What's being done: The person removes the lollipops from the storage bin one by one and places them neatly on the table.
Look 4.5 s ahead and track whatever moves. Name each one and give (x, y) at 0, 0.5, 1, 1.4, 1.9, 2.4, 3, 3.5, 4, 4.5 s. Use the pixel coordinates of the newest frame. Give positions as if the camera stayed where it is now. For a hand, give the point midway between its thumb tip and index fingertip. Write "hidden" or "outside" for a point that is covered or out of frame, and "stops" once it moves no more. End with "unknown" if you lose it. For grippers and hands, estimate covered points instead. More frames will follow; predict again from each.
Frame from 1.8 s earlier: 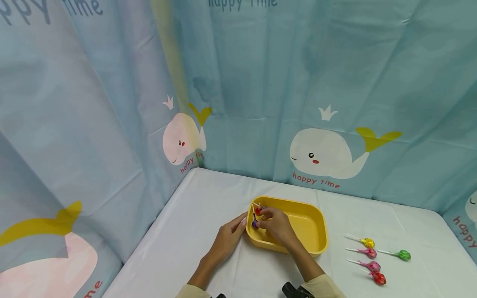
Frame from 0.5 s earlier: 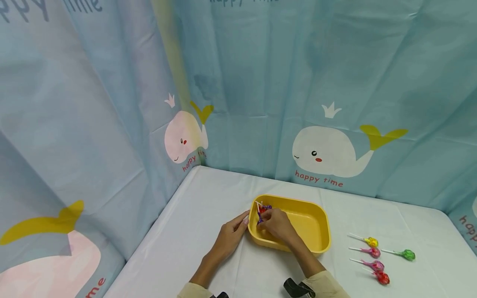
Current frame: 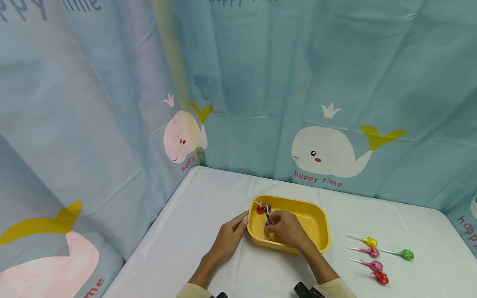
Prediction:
purple lollipop: (268, 221) (276, 219) (290, 219) (301, 218) (317, 222) (340, 229) (368, 241) (388, 249) (400, 256) (407, 264)
right hand: (262, 228) (272, 225) (287, 220) (300, 219) (318, 221) (341, 227) (372, 238) (393, 250) (404, 261) (414, 271)

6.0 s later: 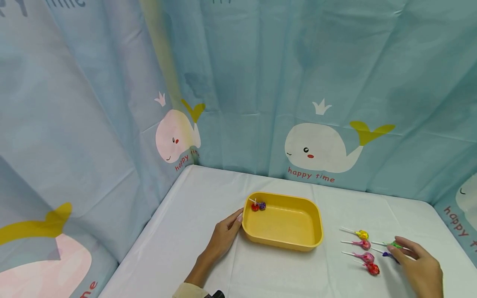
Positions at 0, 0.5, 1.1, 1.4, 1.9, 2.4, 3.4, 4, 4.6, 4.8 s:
right hand: (393, 246) (372, 234) (342, 222) (329, 215) (309, 212) (291, 209) (269, 207) (261, 206) (256, 207) (255, 208)

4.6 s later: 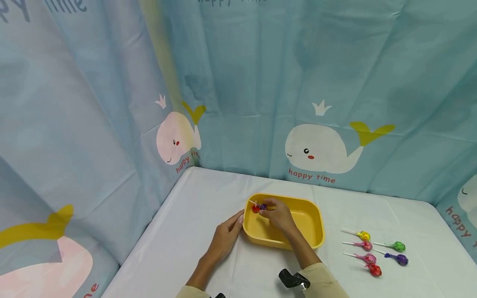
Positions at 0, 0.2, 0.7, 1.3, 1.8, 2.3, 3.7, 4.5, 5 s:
purple lollipop: (262, 207) (262, 207) (260, 211) (263, 210) (269, 212) (278, 215) (323, 225) (354, 239) (373, 248)
right hand: (257, 208) (256, 209) (255, 214) (257, 215) (265, 214) (274, 215) (321, 223) (355, 237) (375, 247)

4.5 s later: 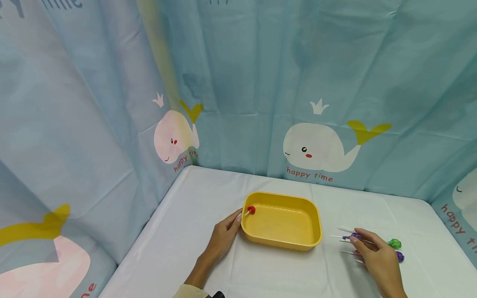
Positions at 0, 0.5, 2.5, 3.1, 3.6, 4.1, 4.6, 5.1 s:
purple lollipop: (351, 237) (370, 246) (402, 269) stops
right hand: (352, 234) (372, 244) unknown

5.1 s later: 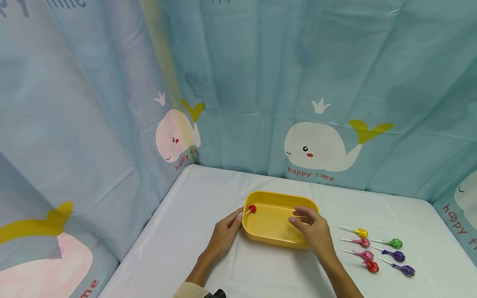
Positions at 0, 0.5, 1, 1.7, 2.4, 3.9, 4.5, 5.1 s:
red lollipop: (251, 209) (251, 209) (251, 209) (251, 209) (251, 209) (259, 213) (272, 214) (290, 218)
right hand: (288, 214) (276, 212) (266, 209) (255, 207) (249, 209) (255, 216) (268, 216) (285, 217)

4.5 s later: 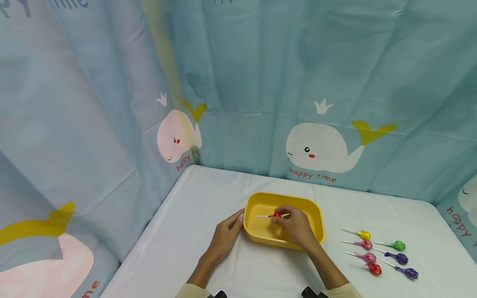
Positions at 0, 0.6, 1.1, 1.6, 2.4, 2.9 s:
red lollipop: (274, 215) (292, 219) (308, 223) (324, 230) (352, 245) (372, 258)
right hand: (269, 218) (287, 219) (305, 221) (320, 228) (351, 244) (369, 255)

